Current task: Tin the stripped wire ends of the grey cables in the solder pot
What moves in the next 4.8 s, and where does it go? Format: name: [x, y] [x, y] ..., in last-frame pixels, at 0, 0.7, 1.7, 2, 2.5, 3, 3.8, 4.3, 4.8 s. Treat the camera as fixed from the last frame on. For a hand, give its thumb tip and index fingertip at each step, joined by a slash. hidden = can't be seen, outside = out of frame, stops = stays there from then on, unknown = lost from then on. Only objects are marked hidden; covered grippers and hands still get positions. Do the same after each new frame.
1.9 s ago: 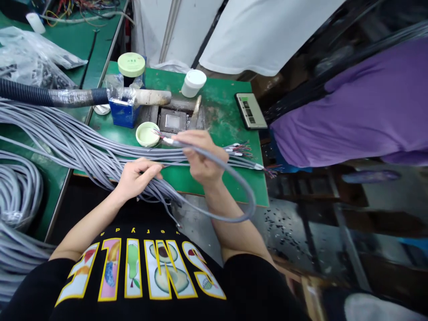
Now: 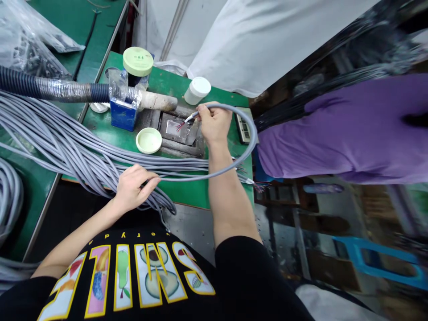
grey cable with stripped wire ends: [253, 138] [265, 172] [183, 247] [184, 249] [199, 249] [163, 165] hidden hidden hidden
grey cable with stripped wire ends: hidden hidden hidden hidden hidden [198, 231] [208, 243] [202, 243] [217, 250]
left hand: [159, 179]/[158, 180] [159, 180]/[160, 179] [172, 193]/[175, 197] [173, 194]/[174, 198] [181, 191]/[179, 199] [174, 176]/[173, 170] [192, 201]/[185, 197] [198, 188]/[186, 182] [193, 204]/[186, 200]
right hand: [200, 102]/[195, 112] [203, 121]/[193, 119] [168, 219]/[154, 218] [168, 221]/[156, 218] [186, 222]/[177, 216] [210, 232]/[201, 224] [211, 211]/[197, 208] [194, 210]/[183, 210] [196, 197]/[181, 194]

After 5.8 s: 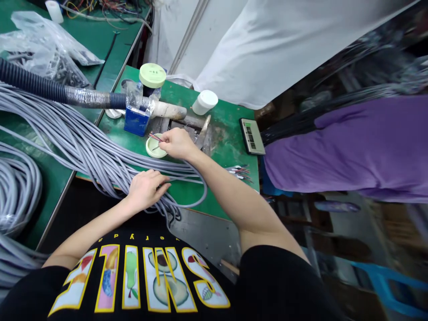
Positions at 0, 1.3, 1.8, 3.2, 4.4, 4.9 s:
grey cable with stripped wire ends: [204, 192] [206, 193] [204, 190] [218, 180] [212, 175] [216, 173]
right hand: [161, 144]/[162, 149] [163, 146]/[166, 153] [163, 145]/[163, 149] [183, 135]/[190, 143] [195, 134]/[195, 139] [195, 133]/[198, 139]

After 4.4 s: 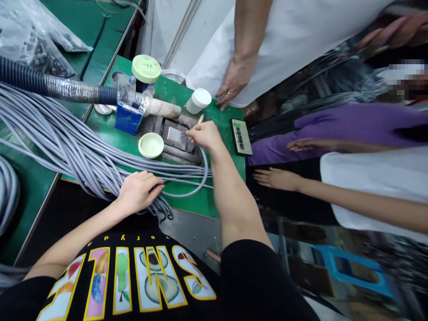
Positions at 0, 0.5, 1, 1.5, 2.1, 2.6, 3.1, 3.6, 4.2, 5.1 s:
grey cable with stripped wire ends: [205, 177] [209, 175] [219, 224] [219, 235] [181, 252] [169, 244] [168, 242] [177, 220] [212, 168] [185, 172]
left hand: [163, 185]/[161, 185] [163, 184]/[162, 184] [187, 177]/[183, 165] [203, 189]/[204, 180] [184, 216]/[184, 219] [170, 202]/[170, 202] [179, 200]/[175, 201] [163, 179]/[164, 182] [134, 165]/[138, 164] [137, 166]/[141, 166]
right hand: [188, 133]/[187, 139] [189, 133]/[191, 140] [187, 167]/[191, 183] [214, 191]/[204, 161] [193, 196]/[177, 186] [208, 164]/[202, 169] [181, 177]/[175, 191] [168, 193]/[155, 191] [170, 134]/[163, 135] [148, 135]/[147, 139]

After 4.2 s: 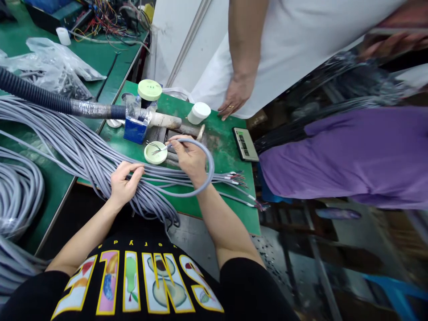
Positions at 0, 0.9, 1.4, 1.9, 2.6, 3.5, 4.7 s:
grey cable with stripped wire ends: [211, 169] [187, 174] [220, 154] [212, 152] [232, 225] [208, 255] [169, 172]
left hand: [142, 167]/[145, 167] [144, 168]/[147, 168] [144, 168]/[147, 168] [145, 169]/[148, 168] [176, 185]/[178, 184] [201, 205]/[192, 216] [183, 177]/[179, 175]
right hand: [172, 140]/[167, 142] [154, 142]/[153, 146] unknown

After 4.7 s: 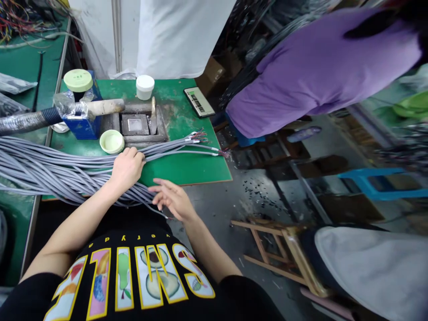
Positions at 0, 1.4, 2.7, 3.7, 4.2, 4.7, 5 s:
grey cable with stripped wire ends: hidden [162, 223] [148, 213] [150, 217] stops
left hand: [144, 161]/[142, 160] [139, 187]/[144, 191] [123, 169]/[119, 171] [127, 176]/[126, 173] [124, 172]/[123, 176] [128, 176]/[128, 177] [123, 172]/[122, 178]
right hand: [163, 185]/[156, 180] [147, 191]/[141, 209] [128, 187]/[129, 197] [129, 186]/[128, 195] [130, 182]/[128, 193] [130, 172]/[136, 188] [128, 170]/[129, 180]

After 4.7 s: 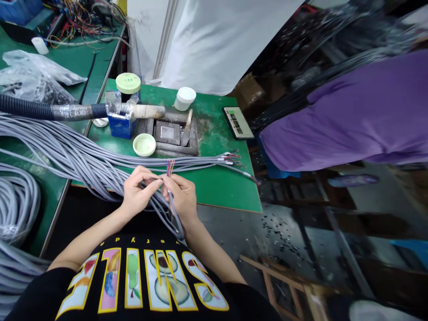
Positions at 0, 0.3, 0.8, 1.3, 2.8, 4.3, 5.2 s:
grey cable with stripped wire ends: [179, 228] [178, 229] [197, 194] [196, 184] [204, 172] [200, 169] [193, 208]
left hand: [162, 180]/[161, 180] [159, 174]/[154, 180] [154, 174]/[153, 177] [156, 177]/[154, 179] [156, 176]/[154, 178] [156, 176]/[155, 179] [149, 156]/[149, 156]
right hand: [163, 176]/[164, 193] [162, 174]/[160, 183] [153, 144]/[163, 153] [146, 145]/[148, 151] [165, 130]/[173, 135] [176, 132]/[177, 135] [153, 159]/[155, 163]

